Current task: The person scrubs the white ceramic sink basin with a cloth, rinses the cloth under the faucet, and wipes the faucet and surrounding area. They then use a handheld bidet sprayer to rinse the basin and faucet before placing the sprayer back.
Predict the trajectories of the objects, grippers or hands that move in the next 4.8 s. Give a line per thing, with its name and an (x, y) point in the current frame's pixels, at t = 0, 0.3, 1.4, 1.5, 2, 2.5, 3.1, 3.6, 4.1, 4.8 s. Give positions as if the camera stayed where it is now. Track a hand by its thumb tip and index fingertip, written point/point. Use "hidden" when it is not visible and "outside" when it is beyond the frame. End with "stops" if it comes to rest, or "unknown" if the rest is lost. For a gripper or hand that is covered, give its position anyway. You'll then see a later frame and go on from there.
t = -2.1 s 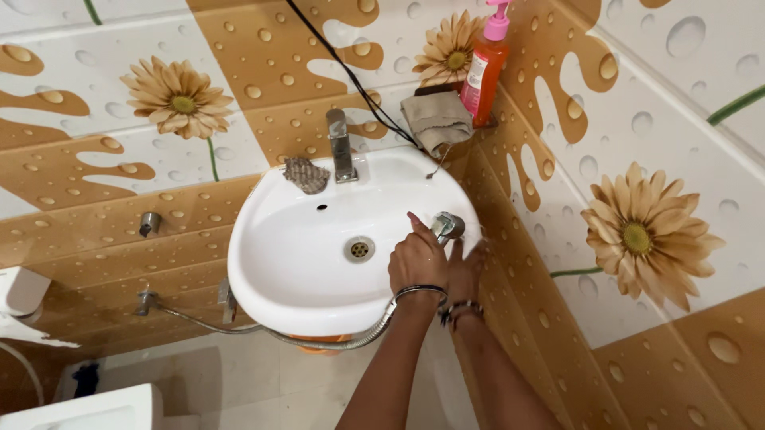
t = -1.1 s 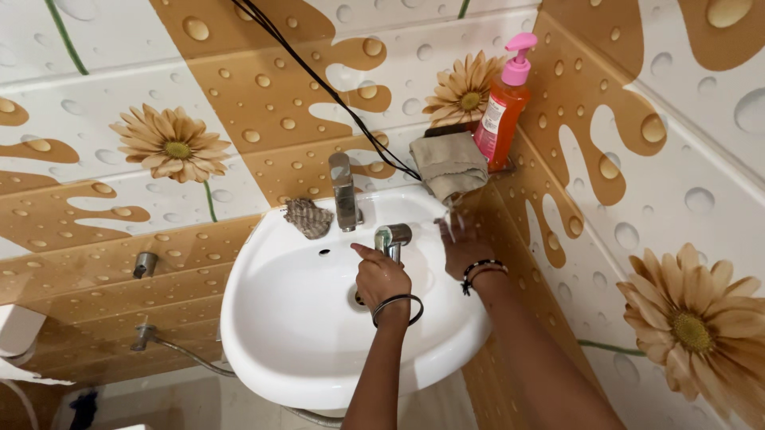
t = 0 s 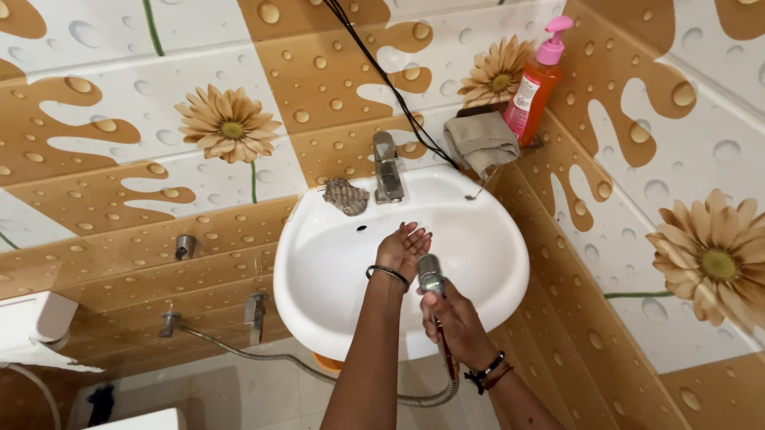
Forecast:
chrome handheld bidet sprayer: (434, 289) (410, 278) (491, 211) (494, 207) (472, 203) (445, 200) (445, 196) (405, 192) (426, 183) (431, 209)
small grey-brown checked scrub cloth: (345, 197) (345, 197) (345, 197) (345, 197) (345, 197) (345, 197) (330, 195) (312, 202) (321, 209) (321, 209)
left hand: (403, 225)/(416, 226) (399, 215)/(411, 220) (455, 219)/(439, 191) (459, 207)/(429, 187) (445, 205)/(425, 184) (410, 212)/(376, 201) (354, 225)/(350, 198) (367, 222)/(340, 200) (364, 155)/(380, 181) (370, 168)/(404, 169)
right hand: (429, 290)/(419, 292) (412, 276)/(401, 287) (513, 184)/(478, 209) (518, 182)/(482, 207) (489, 177)/(461, 209) (462, 174)/(434, 206) (466, 167)/(433, 199) (418, 162)/(396, 199) (445, 155)/(416, 189) (446, 180)/(423, 216)

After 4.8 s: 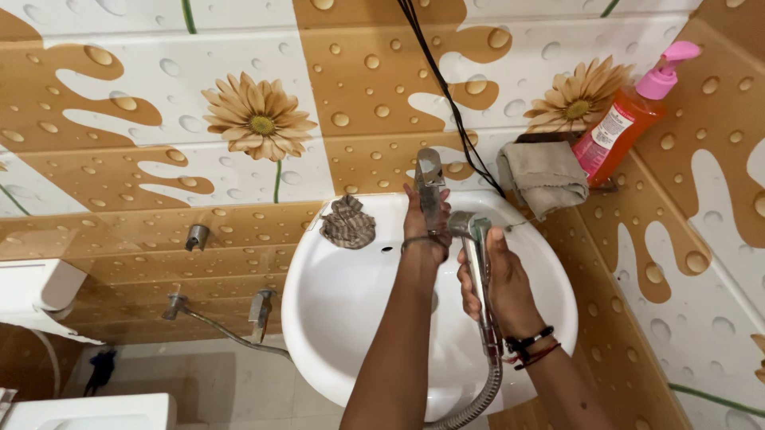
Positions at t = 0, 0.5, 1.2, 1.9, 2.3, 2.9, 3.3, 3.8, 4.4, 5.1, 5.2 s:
chrome handheld bidet sprayer: (476, 258) (470, 266) (383, 292) (381, 397) outside (595, 412) (616, 336) (578, 279) (571, 269) (366, 306) (351, 299)
left hand: (404, 186)/(442, 192) (404, 198)/(437, 199) (326, 295)/(323, 295) (360, 366)/(349, 368) (395, 360)/(377, 384) (548, 356)/(524, 332) (567, 291)/(551, 263) (512, 241)/(514, 237) (500, 256)/(505, 266) (330, 281)/(378, 319) (314, 278)/(363, 315)
right hand: (502, 228)/(463, 262) (495, 238)/(458, 271) (390, 259)/(377, 302) (386, 362)/(381, 415) (474, 406)/outside (644, 398)/(574, 407) (671, 326)/(595, 335) (622, 256)/(558, 280) (617, 254)/(552, 271) (397, 306)/(391, 308) (397, 294)/(385, 304)

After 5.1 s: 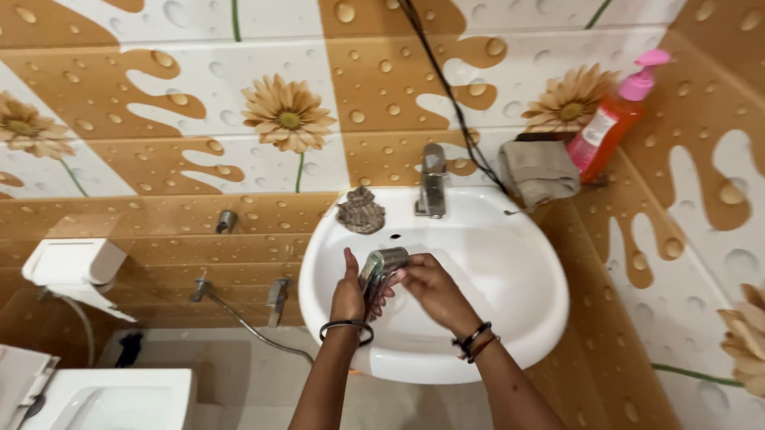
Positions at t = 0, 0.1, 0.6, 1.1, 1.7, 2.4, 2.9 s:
chrome handheld bidet sprayer: (375, 274) (362, 267) (317, 229) (289, 234) (282, 244) (323, 203) (343, 238)
small grey-brown checked scrub cloth: (360, 211) (360, 211) (360, 211) (348, 210) (320, 227) (386, 202) (391, 233)
left hand: (345, 249)/(386, 286) (331, 246)/(373, 282) (283, 218)/(320, 247) (254, 223)/(286, 250) (248, 233)/(268, 262) (295, 188)/(324, 224) (314, 211)/(345, 262)
right hand: (403, 273)/(397, 277) (403, 263)/(393, 273) (402, 231)/(396, 231) (356, 216)/(357, 208) (315, 252)/(310, 243) (383, 223)/(379, 209) (403, 217)/(396, 215)

